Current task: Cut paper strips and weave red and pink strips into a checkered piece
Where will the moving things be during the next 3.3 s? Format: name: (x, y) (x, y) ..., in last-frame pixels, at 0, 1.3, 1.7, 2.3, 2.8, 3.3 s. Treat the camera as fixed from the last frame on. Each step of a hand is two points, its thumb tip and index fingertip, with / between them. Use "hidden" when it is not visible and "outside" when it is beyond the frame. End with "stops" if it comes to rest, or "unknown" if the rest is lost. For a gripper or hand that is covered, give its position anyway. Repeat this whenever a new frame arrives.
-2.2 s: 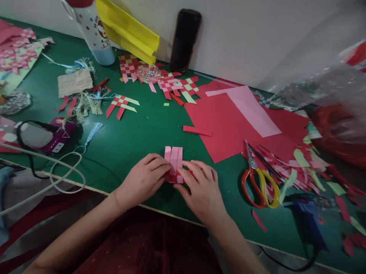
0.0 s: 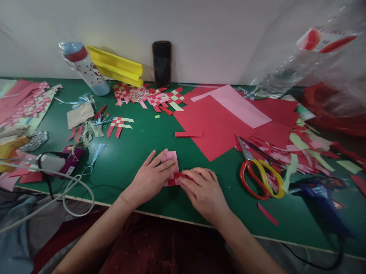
red and pink woven paper piece: (172, 170) (172, 170) (171, 170) (172, 174) (175, 179) (172, 169)
left hand: (167, 175)/(178, 165) (176, 205)/(178, 182) (177, 215)/(177, 182) (175, 209)/(175, 184) (174, 204)/(173, 202) (174, 201)/(177, 184)
right hand: (183, 183)/(179, 180) (175, 158)/(173, 145) (165, 161)/(163, 159) (174, 171)/(168, 176) (176, 184)/(173, 183) (169, 164)/(170, 145)

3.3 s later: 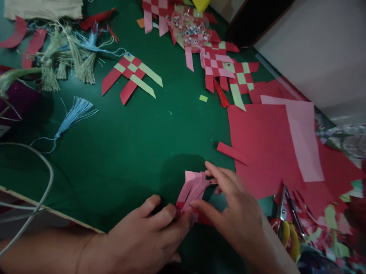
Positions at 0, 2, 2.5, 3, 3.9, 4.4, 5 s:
red and pink woven paper piece: (193, 198) (194, 203) (193, 201) (189, 210) (190, 258) (207, 255) (214, 246)
left hand: (183, 253)/(191, 220) (180, 251)/(187, 229) (181, 257)/(192, 222) (173, 259)/(190, 235) outside/(198, 263) (207, 266)/(218, 214) (209, 246)/(229, 207)

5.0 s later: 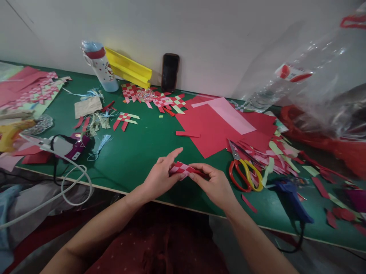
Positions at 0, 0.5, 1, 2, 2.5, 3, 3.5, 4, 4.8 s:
red and pink woven paper piece: (181, 170) (178, 153) (173, 158) (175, 168) (173, 170) (172, 169) (173, 171) (175, 171) (178, 170)
left hand: (181, 173)/(180, 149) (175, 158)/(178, 133) (159, 172)/(165, 161) (171, 194)/(172, 176) (170, 195)/(171, 178) (167, 179)/(167, 167) (170, 187)/(172, 172) (173, 192)/(176, 175) (172, 191)/(176, 176)
right hand: (189, 173)/(187, 168) (186, 151)/(184, 150) (176, 167)/(173, 167) (183, 182)/(179, 178) (169, 160)/(172, 160) (169, 160)/(172, 160) (169, 160)/(172, 160) (173, 157)/(172, 158) (185, 135)/(180, 128)

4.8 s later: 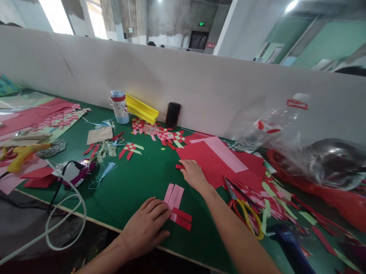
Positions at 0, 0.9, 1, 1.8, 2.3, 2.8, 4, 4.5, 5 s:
red and pink woven paper piece: (176, 206) (174, 211) (173, 211) (175, 208) (174, 211) (171, 210) (171, 208) (171, 198) (170, 202)
folded red paper strip: (182, 167) (176, 206) (176, 203) (188, 184) (179, 198) (177, 198) (190, 177) stops
left hand: (168, 232)/(173, 214) (168, 234)/(171, 216) (167, 234)/(171, 217) (168, 234)/(172, 215) (174, 196)/(175, 195) (167, 186)/(167, 193) (167, 236)/(170, 217) stops
right hand: (183, 169)/(179, 162) (177, 206)/(172, 205) (177, 207)/(171, 206) (182, 182)/(180, 184) (176, 201)/(175, 184) (180, 202)/(175, 201) (179, 199)/(169, 191) (177, 215)/(163, 202) (179, 211)/(167, 200)

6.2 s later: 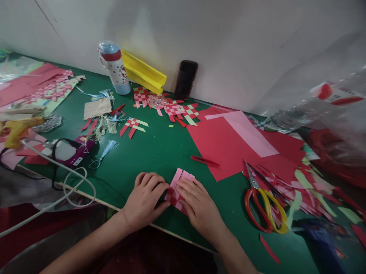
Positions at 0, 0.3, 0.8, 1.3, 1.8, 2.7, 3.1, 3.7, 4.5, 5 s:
red and pink woven paper piece: (178, 190) (180, 189) (181, 191) (182, 191) (182, 194) stops
folded red paper strip: (205, 161) (205, 161) (205, 161) (205, 161) (199, 160) (190, 168) (192, 169) (195, 167) (178, 156) (178, 156)
left hand: (168, 198)/(170, 189) (172, 209)/(176, 203) (171, 207)/(179, 200) (171, 206)/(178, 202) (172, 223)/(177, 202) (171, 220)/(178, 202) (175, 202)/(177, 201) (171, 193)/(176, 168) (170, 192)/(176, 172) (174, 188)/(176, 177)
right hand: (185, 197)/(175, 189) (185, 198)/(176, 188) (183, 208)/(184, 198) (186, 203)/(185, 197) (205, 160)/(201, 159) (193, 169)/(191, 166) (195, 170)/(193, 166) (200, 168)/(196, 163) (180, 170)/(176, 170) (184, 174)/(179, 177)

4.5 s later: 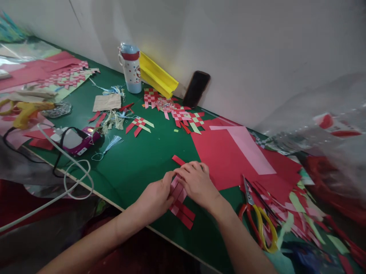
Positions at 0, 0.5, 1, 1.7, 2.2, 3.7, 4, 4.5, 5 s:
folded red paper strip: (180, 161) (180, 161) (182, 162) (184, 161) (182, 164) (186, 168) (187, 166) (190, 185) (187, 188)
left hand: (168, 195)/(176, 176) (171, 192)/(175, 182) (172, 193)/(175, 193) stops
right hand: (180, 175)/(175, 174) (183, 179)/(179, 182) (187, 164)/(187, 161) (180, 174)/(180, 175) (181, 174)/(177, 172) (190, 171)/(187, 168) (190, 168)/(190, 169) (191, 175)/(189, 179) (187, 181)/(184, 184)

